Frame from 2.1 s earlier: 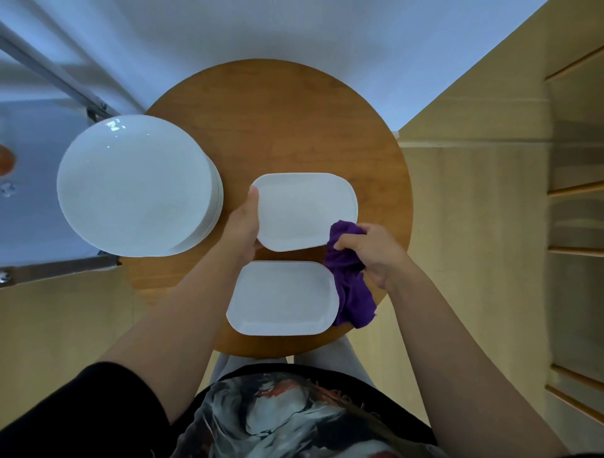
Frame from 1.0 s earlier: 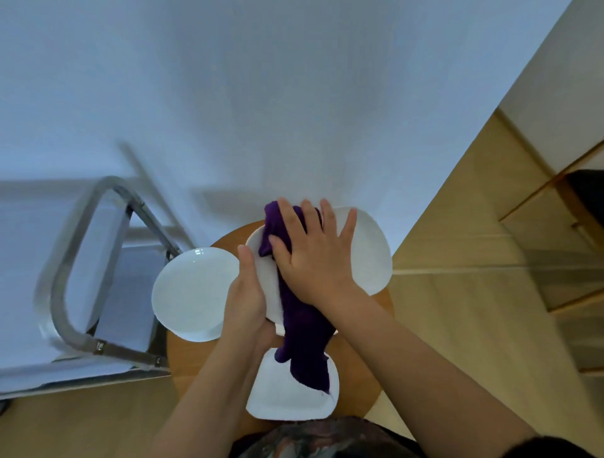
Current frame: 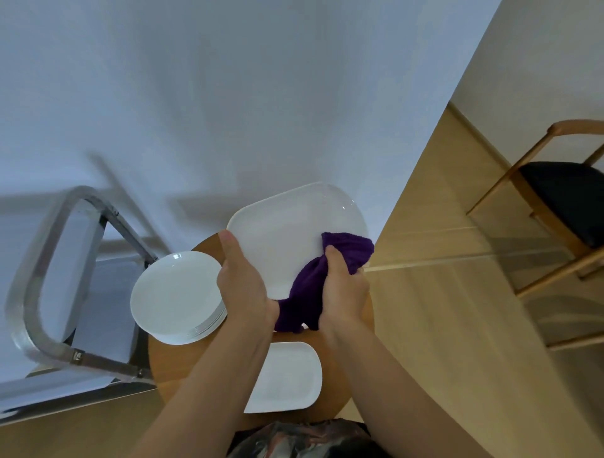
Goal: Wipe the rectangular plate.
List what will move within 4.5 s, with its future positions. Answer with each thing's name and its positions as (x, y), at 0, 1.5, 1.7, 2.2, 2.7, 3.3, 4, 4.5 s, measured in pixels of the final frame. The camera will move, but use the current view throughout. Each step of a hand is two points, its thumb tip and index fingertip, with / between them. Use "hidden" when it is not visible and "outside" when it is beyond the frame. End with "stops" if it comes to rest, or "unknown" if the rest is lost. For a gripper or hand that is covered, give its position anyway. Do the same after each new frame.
purple cloth: (319, 276) (297, 265) (285, 270) (310, 247) (304, 283) (322, 277) (302, 288) (330, 295)
white rectangular plate: (296, 241) (293, 245) (288, 242) (271, 236) (297, 205) (261, 221) (245, 258) (258, 246)
left hand: (222, 227)/(248, 235) (228, 202)/(252, 221) (221, 193)/(240, 218) (212, 185)/(231, 206) (211, 186)/(234, 201) (233, 238)/(237, 214) (238, 270)/(250, 253) (217, 254)/(232, 225)
right hand: (324, 246)/(324, 255) (256, 275)/(241, 239) (287, 294)/(265, 269) (312, 264)/(298, 226) (287, 237)/(299, 223) (328, 228)/(325, 230) (268, 196)/(265, 208) (309, 188)/(306, 207)

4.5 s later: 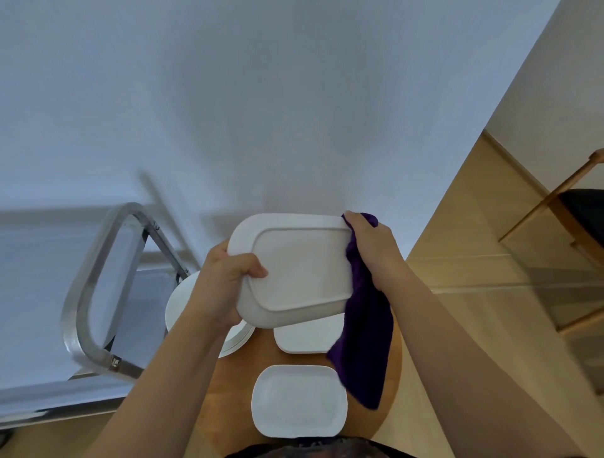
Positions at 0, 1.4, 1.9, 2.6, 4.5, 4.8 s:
purple cloth: (364, 321) (309, 318) (336, 226) (349, 350) (354, 415) (351, 377)
white rectangular plate: (299, 269) (286, 235) (310, 261) (300, 237) (299, 399) (300, 401)
left hand: (261, 276)/(276, 249) (274, 226)/(301, 233) (300, 237)/(317, 241) (299, 264)/(306, 264) (254, 389)/(248, 395) (277, 336)/(273, 343)
right hand: (346, 214)/(342, 232) (315, 274)/(301, 279) (299, 211)/(311, 173) (368, 289)/(356, 296) (338, 376)/(345, 391) (346, 334)/(351, 340)

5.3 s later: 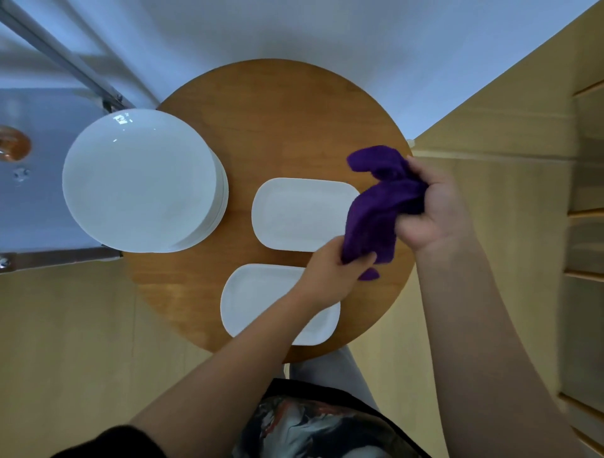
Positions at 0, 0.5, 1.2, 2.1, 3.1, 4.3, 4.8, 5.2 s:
purple cloth: (382, 204) (337, 230) (349, 238) (363, 238) (385, 185) outside (530, 426) (432, 416)
white rectangular plate: (307, 214) (307, 214) (307, 214) (307, 216) (309, 226) (394, 291) (365, 291) (349, 333)
left hand: (376, 250)/(373, 245) (330, 213)/(338, 200) (256, 209)/(248, 213) (253, 185)/(267, 195) (136, 162)/(180, 181) (272, 189)/(329, 232) (308, 122)/(311, 182) (331, 134)/(322, 222)
right hand: (398, 159)/(390, 160) (310, 239)/(344, 188) (353, 211)/(366, 200) (378, 210)/(390, 208) (401, 145)/(459, 104) (441, 447)/(405, 455) (572, 383)/(549, 342) (364, 414)/(468, 226)

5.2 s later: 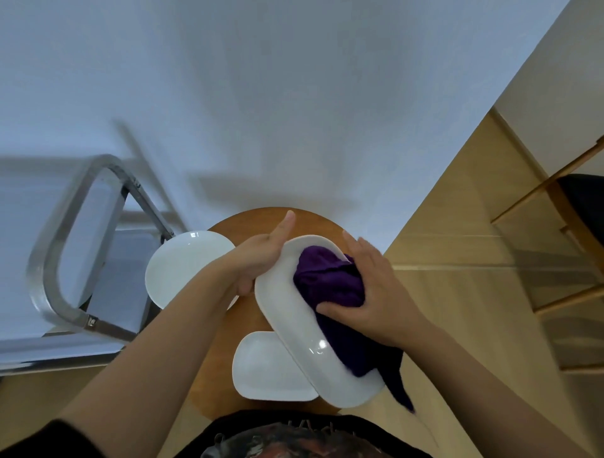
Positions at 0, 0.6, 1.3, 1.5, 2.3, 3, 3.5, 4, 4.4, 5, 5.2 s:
purple cloth: (342, 304) (326, 286) (370, 274) (376, 273) (317, 295) (309, 275) (377, 262) (356, 290) (414, 381) (373, 333) (398, 354)
white rectangular plate: (319, 321) (324, 331) (318, 253) (321, 250) (334, 223) (333, 229) (314, 249) (344, 263) (348, 238) (382, 259) (359, 252)
left hand: (294, 209)/(298, 255) (304, 196)/(328, 258) (263, 198)/(278, 231) (257, 209)/(283, 231) (289, 210)/(306, 218) (287, 210)/(306, 224) (281, 215)/(300, 228) (305, 228)/(322, 240) (303, 212)/(322, 226) (316, 213)/(329, 233) (321, 257)/(314, 236)
right hand: (314, 302)/(335, 230) (304, 254)/(327, 242) (368, 234)/(385, 235) (373, 238)/(391, 235) (323, 265)/(337, 233) (282, 284)/(299, 250) (372, 246)/(372, 235) (357, 300)/(349, 274) (381, 335)/(387, 339) (391, 315)/(393, 294) (429, 332)/(402, 296)

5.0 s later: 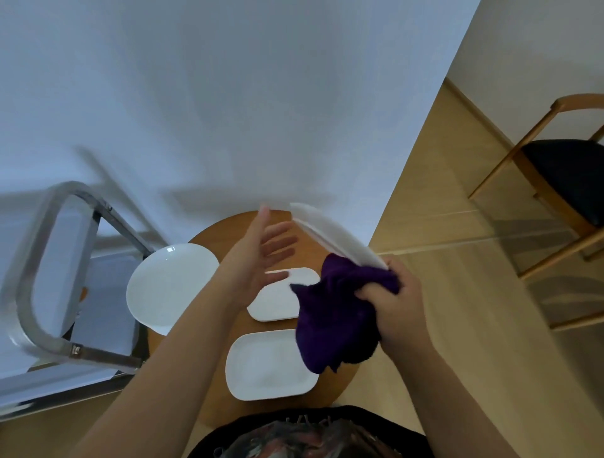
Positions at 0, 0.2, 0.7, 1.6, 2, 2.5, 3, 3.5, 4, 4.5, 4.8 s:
purple cloth: (340, 312) (359, 326) (350, 233) (358, 262) (348, 270) (340, 232) (394, 281) (402, 263) (333, 203) (325, 226) (304, 257)
white rectangular plate: (340, 241) (315, 237) (297, 261) (285, 249) (300, 241) (310, 278) (298, 268) (320, 277) (310, 279) (290, 230) (276, 208)
left hand: (272, 207)/(293, 225) (280, 247)/(280, 230) (292, 260)/(297, 244) (255, 250)/(264, 232) (277, 244)/(282, 228) (299, 275)/(306, 268) (257, 272)/(270, 246) (276, 273)/(297, 260) (312, 253)/(313, 248) (283, 224)/(287, 214) (269, 203)/(270, 198)
right hand: (355, 292)/(354, 272) (383, 300)/(360, 272) (341, 233)/(347, 172) (342, 216)/(356, 194) (362, 217)/(369, 220) (314, 230)/(312, 191) (372, 257)/(373, 229) (387, 225)/(385, 213) (305, 226)/(301, 192) (306, 221)/(321, 184) (292, 273)/(298, 235)

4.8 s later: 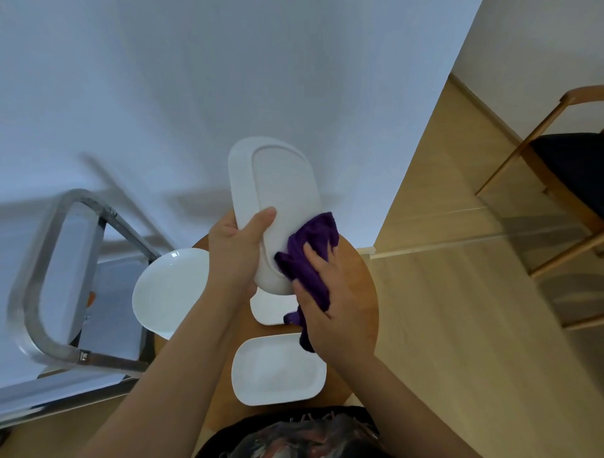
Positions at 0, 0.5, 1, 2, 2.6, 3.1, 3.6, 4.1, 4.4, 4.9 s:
purple cloth: (307, 264) (321, 216) (295, 277) (377, 371) (346, 396) (339, 389) (315, 346) (350, 345) (335, 332) (337, 335)
white rectangular plate: (277, 215) (296, 226) (264, 213) (302, 332) (280, 368) stops
white rectangular plate: (276, 307) (276, 307) (276, 307) (276, 307) (276, 307) (276, 307) (276, 307) (276, 307) (276, 307) (259, 245)
left hand: (271, 210)/(271, 205) (290, 211)/(299, 215) (239, 206)/(249, 206) (310, 370)/(303, 325) (232, 371)/(233, 384) (232, 371)/(230, 384) (232, 372)/(229, 380) (234, 369)/(232, 370) (257, 311)/(253, 323) (256, 309)/(252, 317)
right hand: (295, 281)/(300, 242) (298, 201)/(309, 167) (286, 295)/(289, 252) (351, 325)/(354, 333) (322, 365)/(331, 378) (327, 362)/(329, 368) (291, 361)/(281, 350) (332, 327)/(333, 320) (328, 319)/(339, 292) (329, 315)/(339, 314)

